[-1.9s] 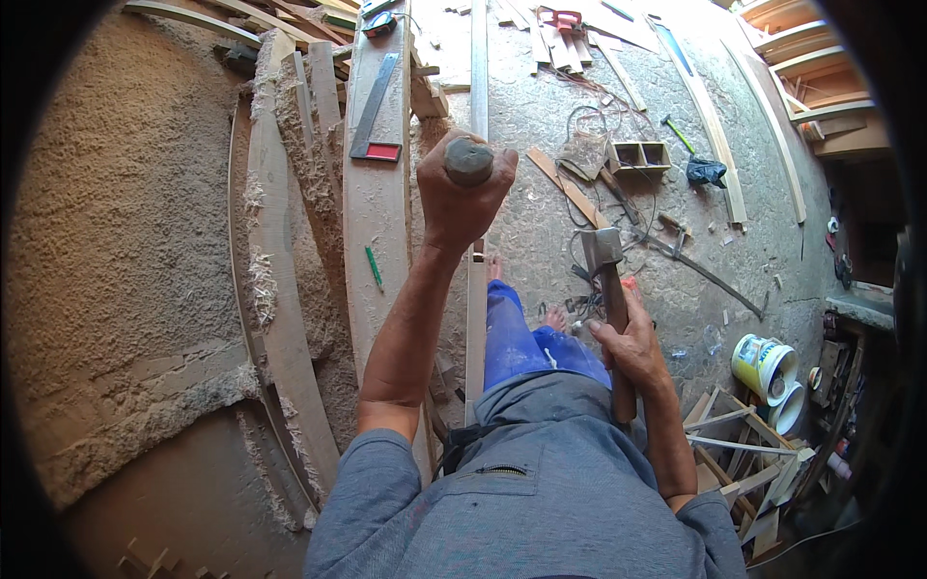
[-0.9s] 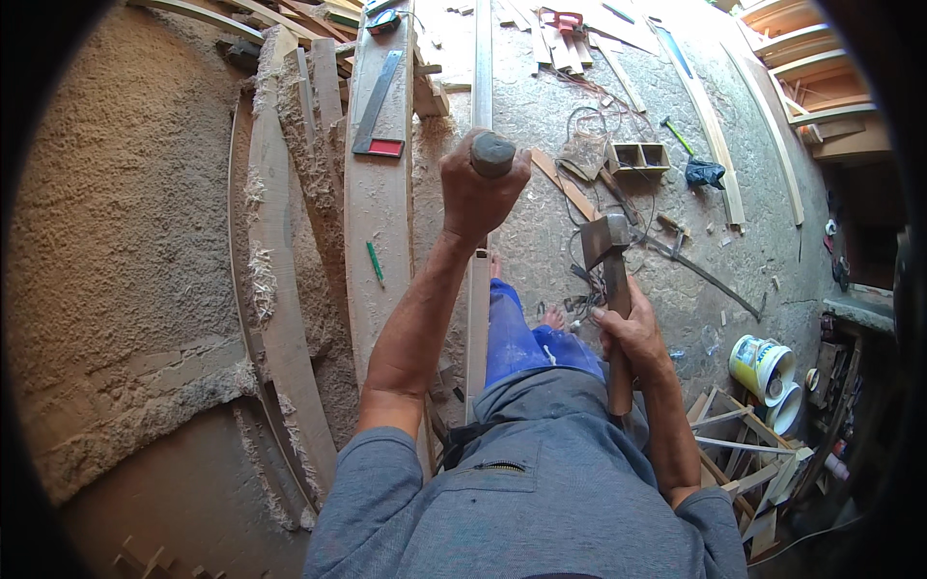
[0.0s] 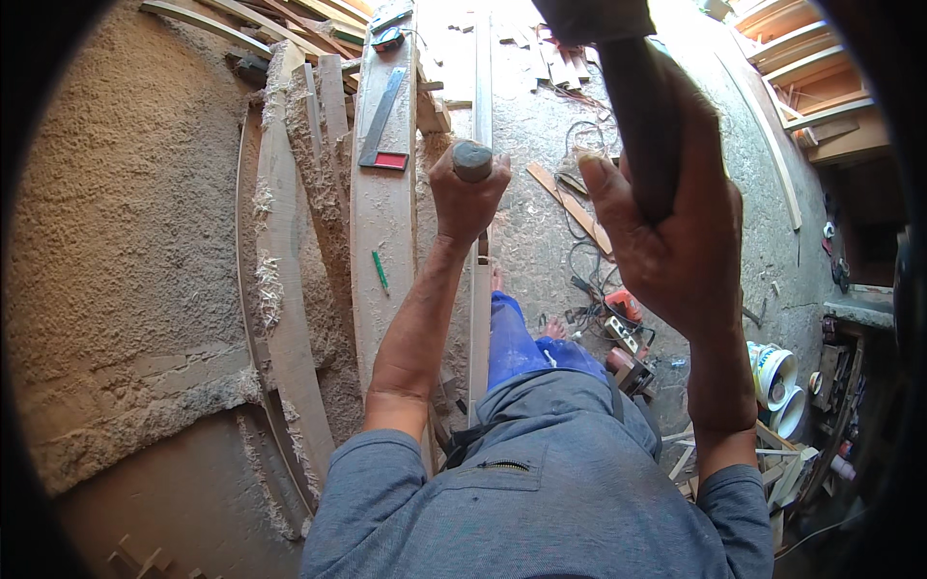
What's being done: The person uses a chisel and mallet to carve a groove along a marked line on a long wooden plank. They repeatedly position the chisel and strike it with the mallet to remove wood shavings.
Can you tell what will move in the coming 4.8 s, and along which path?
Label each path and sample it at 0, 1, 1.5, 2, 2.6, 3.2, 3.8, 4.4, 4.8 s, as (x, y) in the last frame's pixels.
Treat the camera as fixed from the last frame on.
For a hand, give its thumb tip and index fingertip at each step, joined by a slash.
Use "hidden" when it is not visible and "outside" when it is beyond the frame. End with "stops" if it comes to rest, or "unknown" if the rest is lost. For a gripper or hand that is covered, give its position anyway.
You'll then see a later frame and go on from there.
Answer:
chisel with round wooden handle: (472, 164) (488, 174) (486, 184) (482, 152) (497, 147) (490, 151) (465, 151) (477, 152) (474, 159)
hatchet-like metal mallet with wooden handle: (634, 87) (554, 174) (542, 179) (686, 97) (736, 125) (800, 173) (661, 45) (575, 152) (527, 156)
left hand: (505, 164)/(489, 164) (524, 163)/(508, 156) (523, 176)/(509, 168) (520, 151)/(503, 156) (524, 149)/(507, 156) (516, 157)/(500, 160) (498, 156)/(485, 156) (507, 163)/(497, 160) (506, 166)/(493, 168)
right hand: (591, 170)/(631, 62) (581, 232)/(577, 153) (580, 223)/(564, 175) (641, 88)/(639, 41) unknown

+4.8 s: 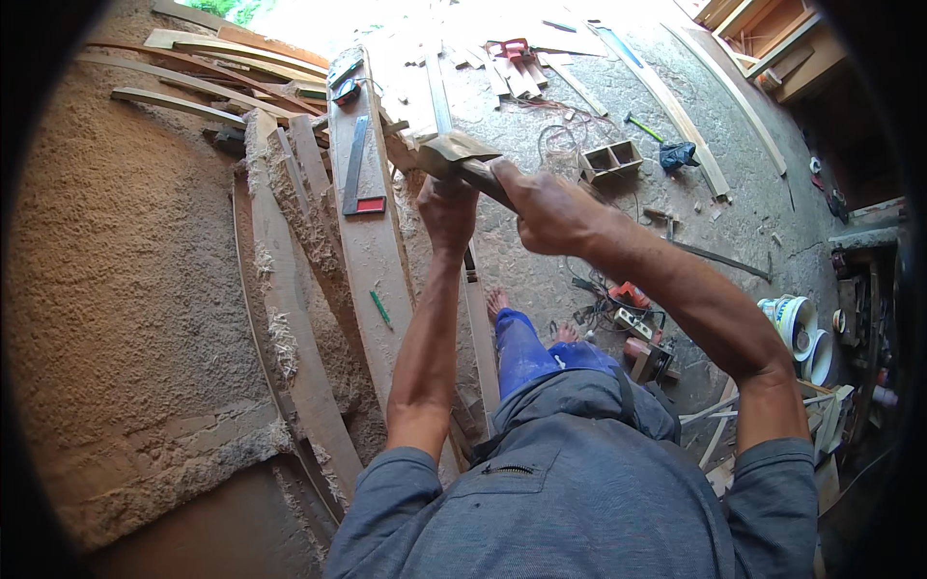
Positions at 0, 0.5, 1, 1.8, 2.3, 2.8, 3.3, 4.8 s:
chisel with round wooden handle: (446, 188) (456, 146) (484, 190) (423, 234) (428, 229) (469, 200) hidden (419, 192)
hatchet-like metal mallet with wooden handle: (485, 177) (605, 236) (631, 295) (618, 294) (606, 283) (605, 278) (472, 250) (597, 273)
left hand: (476, 189)/(465, 193) (471, 149)/(465, 154) (512, 154)/(503, 161) (454, 221)/(441, 229) (460, 212)/(448, 223) (496, 197)/(480, 203) (481, 229)/(467, 217) (453, 173)/(436, 182)
right hand: (534, 207)/(515, 174) (597, 276)/(606, 231) (621, 319)/(631, 284) (614, 320)/(619, 290) (601, 309)/(607, 278) (592, 309)/(600, 277) (519, 278)/(493, 217) (591, 306)/(596, 266)

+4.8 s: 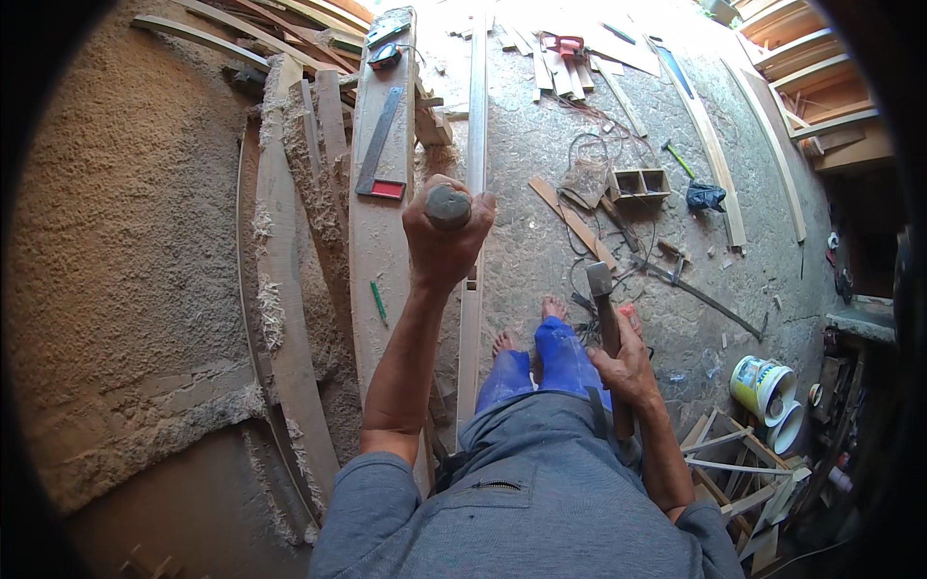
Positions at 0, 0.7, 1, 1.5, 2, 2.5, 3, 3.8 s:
chisel with round wooden handle: (448, 210) (480, 210) (455, 217) (471, 171) (474, 158) (474, 255) (482, 154) (461, 186)
hatchet-like metal mallet with wooden handle: (607, 318) (588, 292) (502, 201) (612, 70) (717, 112) (570, 228) (610, 310) (604, 332)
left hand: (490, 196)/(470, 203) (505, 206)/(486, 206) (492, 205)/(478, 195) (496, 176)/(488, 178) (491, 162)/(483, 164) (502, 234)/(487, 237) (503, 153)/(499, 163) (497, 181)/(476, 188)
right hand: (593, 351)/(607, 309) (575, 333)/(591, 275) (540, 256)/(525, 182) (557, 116)/(556, 51) (602, 38)/outside (572, 265)/(571, 223) (598, 335)/(611, 295) (592, 359)/(604, 331)

